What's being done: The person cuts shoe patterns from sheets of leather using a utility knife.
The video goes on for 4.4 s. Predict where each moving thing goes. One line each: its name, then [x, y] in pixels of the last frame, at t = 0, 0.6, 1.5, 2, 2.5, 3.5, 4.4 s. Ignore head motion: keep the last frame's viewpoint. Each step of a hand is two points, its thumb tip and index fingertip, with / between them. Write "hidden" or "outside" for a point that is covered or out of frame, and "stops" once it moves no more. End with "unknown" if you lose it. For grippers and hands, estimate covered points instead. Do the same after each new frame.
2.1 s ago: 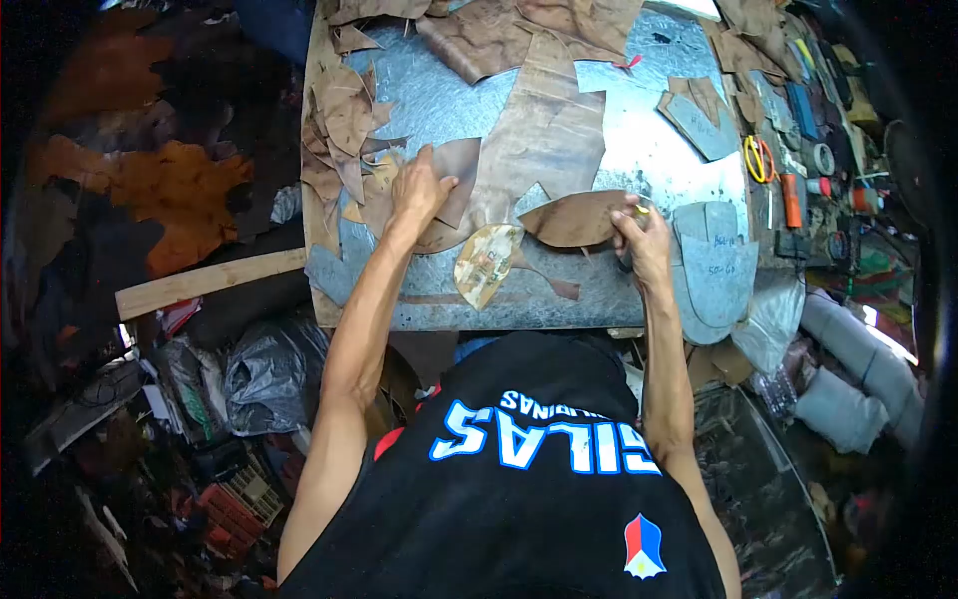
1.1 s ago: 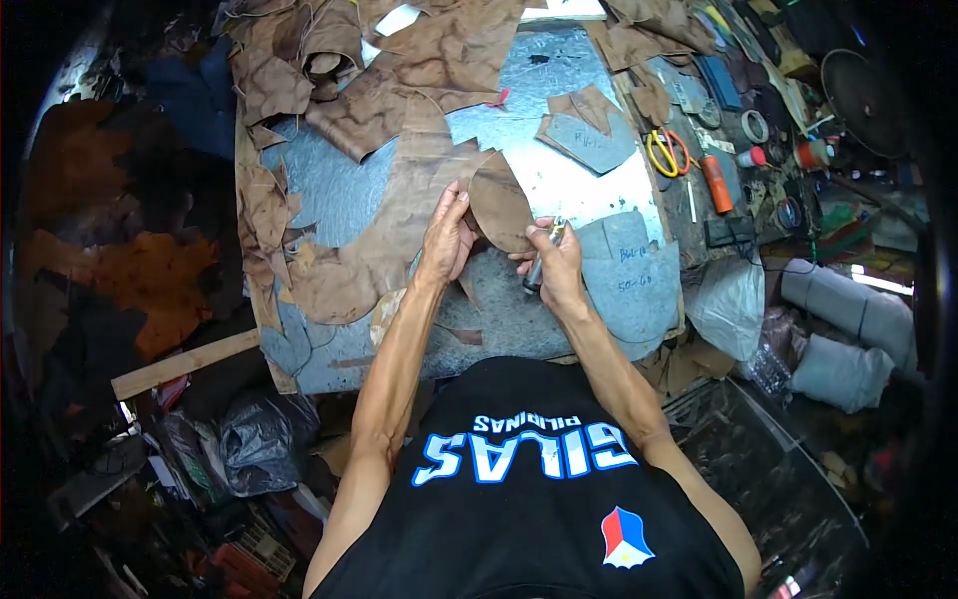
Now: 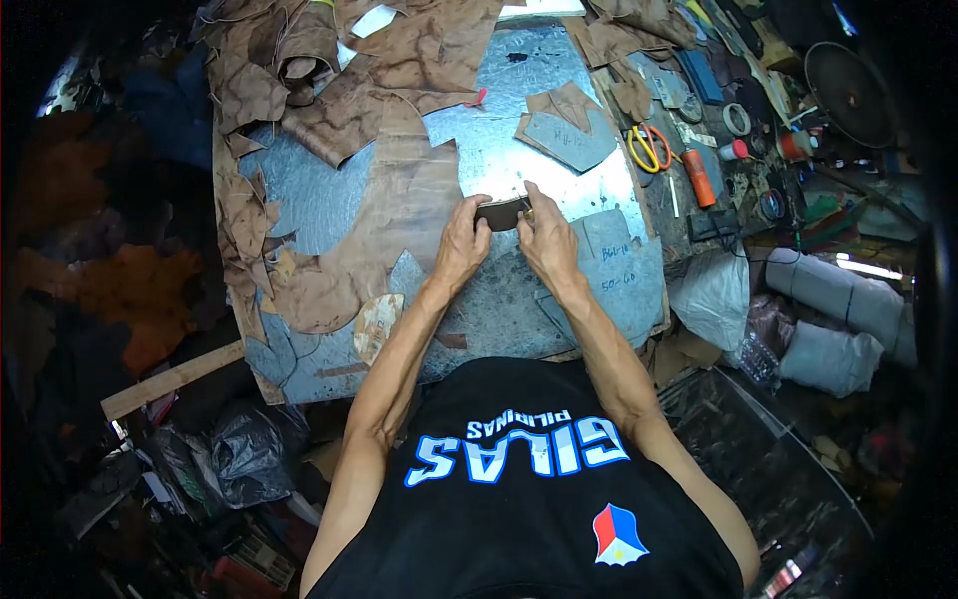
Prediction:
utility knife: [527, 214] [547, 222] [617, 145] [610, 140] [550, 227] [669, 285] [451, 300]
worn cream pattern template: [376, 326] [376, 326] [381, 324] [384, 329] [471, 233] [571, 118] [571, 118]
leaf-shaped brown leather piece: [503, 214] [520, 222] [580, 108] [578, 116] [562, 113] stops
left hand: [483, 219]/[484, 198] [491, 221]/[505, 200] [389, 350]/[353, 314] [372, 335]/[352, 308] [410, 269]/[397, 248] [344, 308]/[333, 291] [314, 323]/[295, 299]
right hand: [525, 213]/[530, 187] [554, 221]/[547, 198] [598, 117]/[600, 118] [589, 145]/[603, 132] [524, 227]/[515, 212] [653, 277]/[665, 266] [447, 299]/[451, 291]

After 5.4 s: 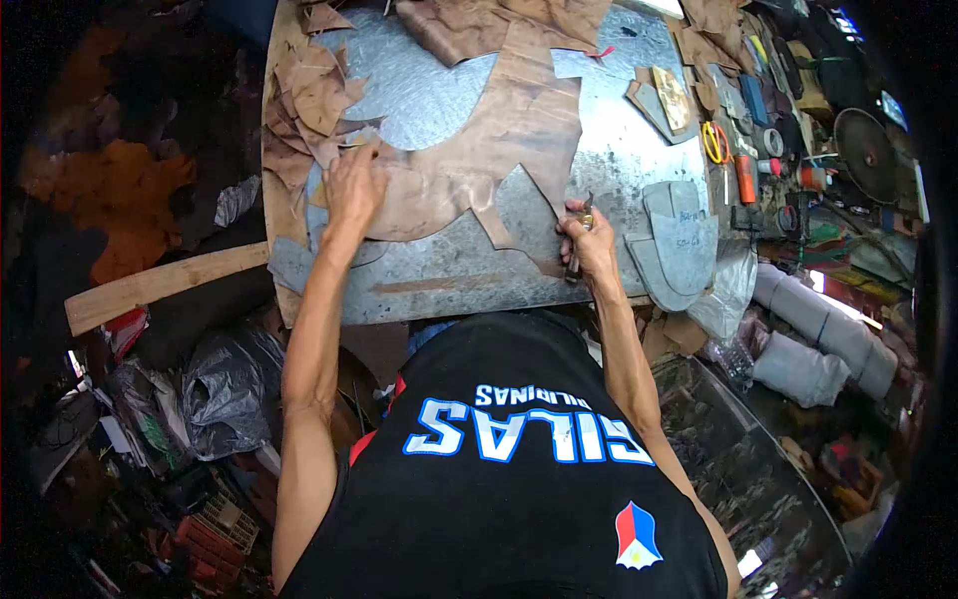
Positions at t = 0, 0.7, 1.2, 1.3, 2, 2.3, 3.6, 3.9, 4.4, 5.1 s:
utility knife: [581, 237] [630, 209] [627, 245] [623, 249] [691, 225] [693, 112] [598, 171] [575, 177] [563, 193] [548, 214]
worn cream pattern template: [672, 97] [672, 97] [672, 97] [672, 97] [672, 97] [671, 97] [568, 155] [548, 158] [555, 161] [512, 207]
large brown leather sheet: [513, 132] [532, 161] [532, 174] [533, 178] [530, 184] [533, 183] [529, 189] [513, 188] [541, 175] [541, 175]
left hand: [385, 171]/[373, 144] [447, 278]/[444, 268] [431, 293]/[431, 280] [428, 293]/[428, 281] [406, 289]/[406, 277] [411, 286]/[406, 277] [452, 267]/[447, 250] [425, 258]/[423, 243] [439, 223]/[441, 208] [490, 217]/[489, 157]
right hand: [565, 220]/[567, 206] [623, 204]/[625, 195] [619, 243]/[622, 233] [617, 247]/[620, 238] [682, 214]/[687, 209] [680, 113]/[694, 117] [567, 174]/[584, 155] [539, 183]/[567, 155] [551, 196]/[569, 150] [535, 220]/[544, 190]

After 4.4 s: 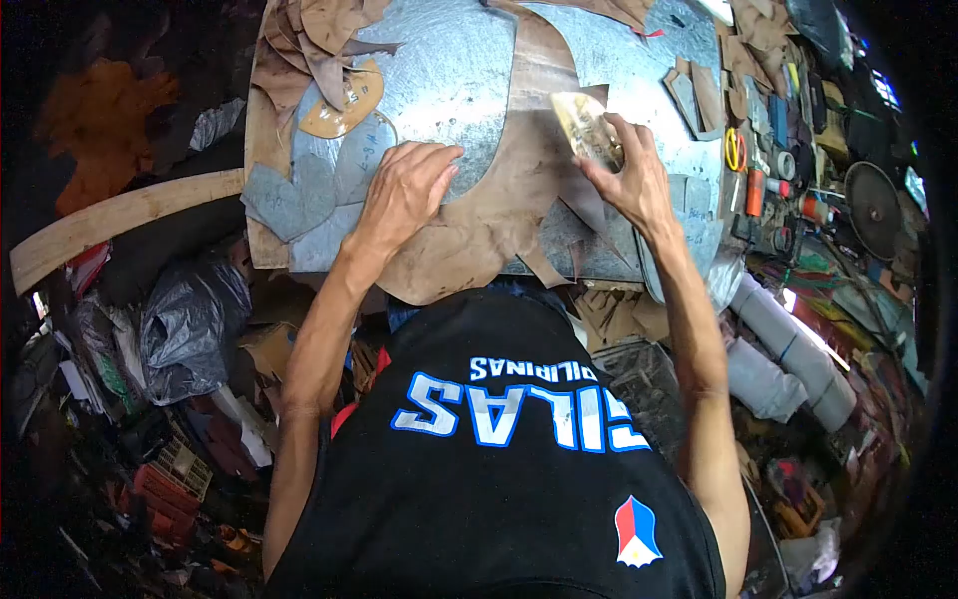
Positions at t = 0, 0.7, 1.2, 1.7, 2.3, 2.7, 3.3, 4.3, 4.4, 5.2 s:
utility knife: [588, 163] [565, 181] [568, 197] [566, 194] [570, 194] [572, 191] [508, 173] [503, 162] [503, 170] [510, 301]
worn cream pattern template: [587, 129] [527, 166] [526, 168] [524, 167] [525, 167] [527, 167] [538, 164] [537, 168] stops
left hand: [451, 170]/[455, 153] [502, 172]/[517, 108] [499, 176]/[516, 117] unknown
right hand: [578, 165]/[605, 121] [551, 185]/[565, 155] [555, 198]/[561, 162] [553, 198]/[558, 162] [556, 196]/[561, 159] [555, 194]/[561, 156] [514, 189]/[516, 166] [503, 180]/[504, 160] [503, 191]/[505, 174] [516, 305]/[523, 287]

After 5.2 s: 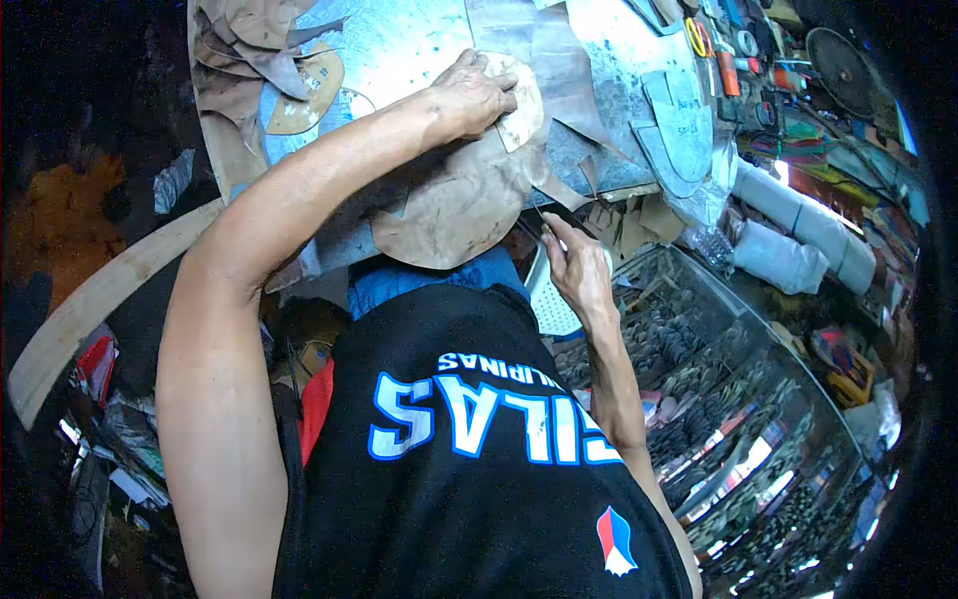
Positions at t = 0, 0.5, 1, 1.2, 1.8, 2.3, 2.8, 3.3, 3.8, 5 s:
utility knife: [542, 234] [545, 254] [576, 266] [637, 309] [730, 286] [758, 202] [746, 204] [733, 207] [721, 209] [729, 200]
rounded brown leather offcut: [452, 213] [473, 225] [522, 242] [627, 261] [733, 257] [753, 196] [769, 178] [715, 184] [715, 181] [738, 183]
white plastic sack: [709, 195] [709, 195] [709, 195] [709, 195] [709, 195] [709, 195] [709, 195] [723, 160] [765, 159] [765, 159]
left hand: [471, 134]/[506, 106] [479, 115]/[505, 107] [484, 107]/[506, 106] [485, 108]/[505, 104] [505, 132]/[510, 108] [525, 136]/[524, 112] [520, 139]/[515, 109] unknown
right hand: [550, 236]/[550, 216] [518, 250]/[525, 251] [565, 255]/[568, 251] [640, 290]/[644, 284] [744, 272]/[741, 271] [760, 201]/[761, 200] [762, 199]/[765, 198] [714, 172]/[716, 168] [719, 192]/[715, 189] [735, 204]/[736, 203]

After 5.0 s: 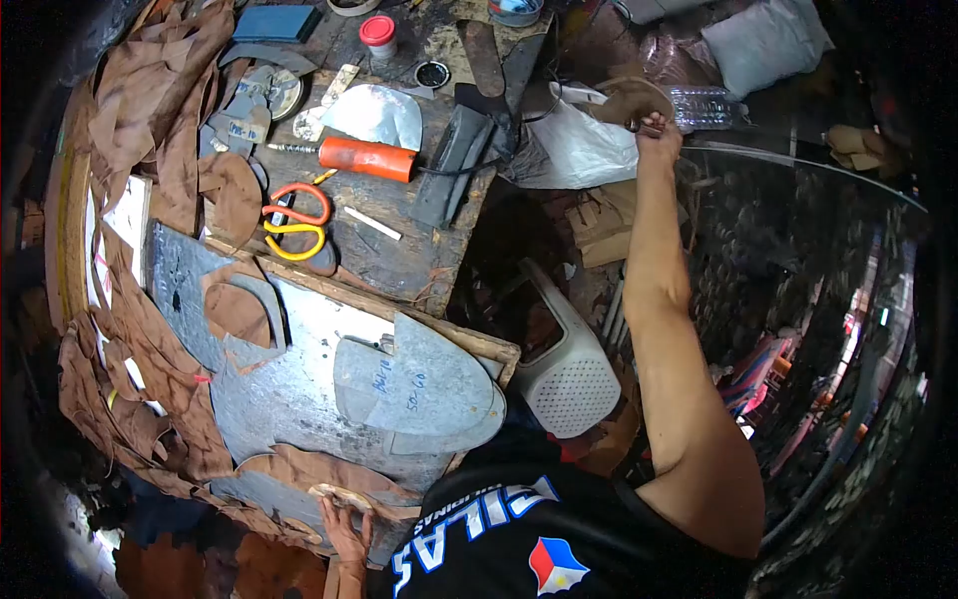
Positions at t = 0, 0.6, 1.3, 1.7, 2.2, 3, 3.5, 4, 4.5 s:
utility knife: [647, 124] [635, 145] [628, 141] [620, 141] hidden hidden [665, 254] [444, 428] [308, 504]
white plastic sack: [581, 147] [581, 147] [581, 147] [574, 137] [568, 144] [585, 165] [502, 328] stops
left hand: [367, 516]/[352, 511] [369, 517]/[351, 511] [371, 517]/[352, 511] [372, 518]/[354, 513] [371, 517]/[352, 513] [369, 514]/[352, 512] [356, 512]/[343, 508] [357, 506]/[330, 498] [355, 506]/[332, 501]
right hand: [658, 120]/[658, 115] [660, 132]/[658, 132] [652, 130]/[646, 123] [634, 120]/[631, 117] [602, 154]/[604, 138] [580, 177]/[576, 163] [677, 227]/[660, 235] [320, 517]/[304, 509] [309, 503]/[300, 500]

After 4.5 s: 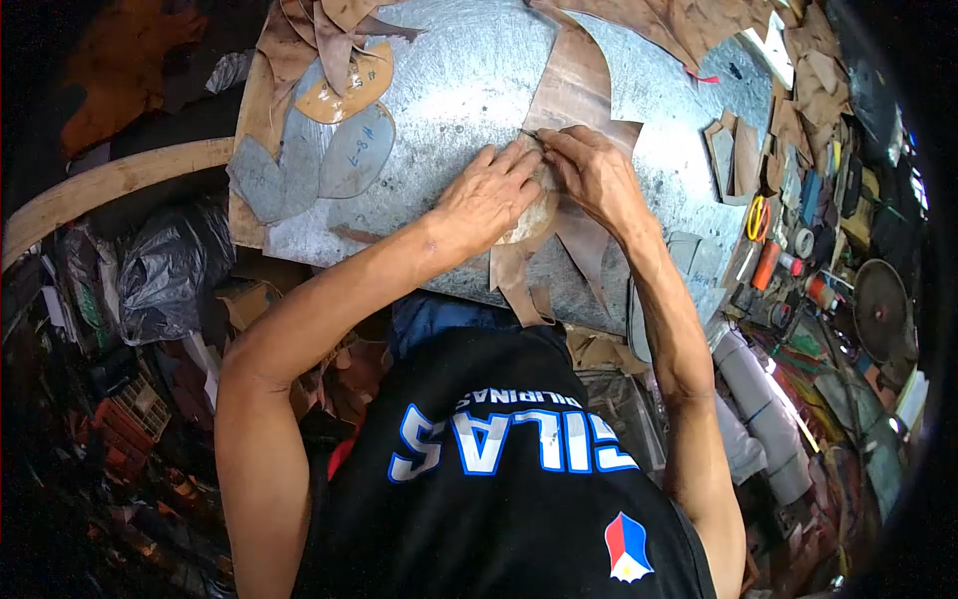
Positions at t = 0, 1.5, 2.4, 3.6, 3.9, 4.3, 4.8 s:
utility knife: [537, 145] [570, 177] [555, 230] [501, 250] [500, 248] [527, 249] [546, 242]
left hand: [510, 217]/[529, 183] [511, 221]/[527, 187] [513, 220]/[532, 188] [496, 220]/[523, 182] stops
right hand: [556, 155]/[546, 133] [579, 189]/[575, 171] [559, 238]/[567, 220] [537, 267]/[509, 247] [541, 270]/[508, 249] [562, 258]/[530, 240] [579, 247]/[551, 235]

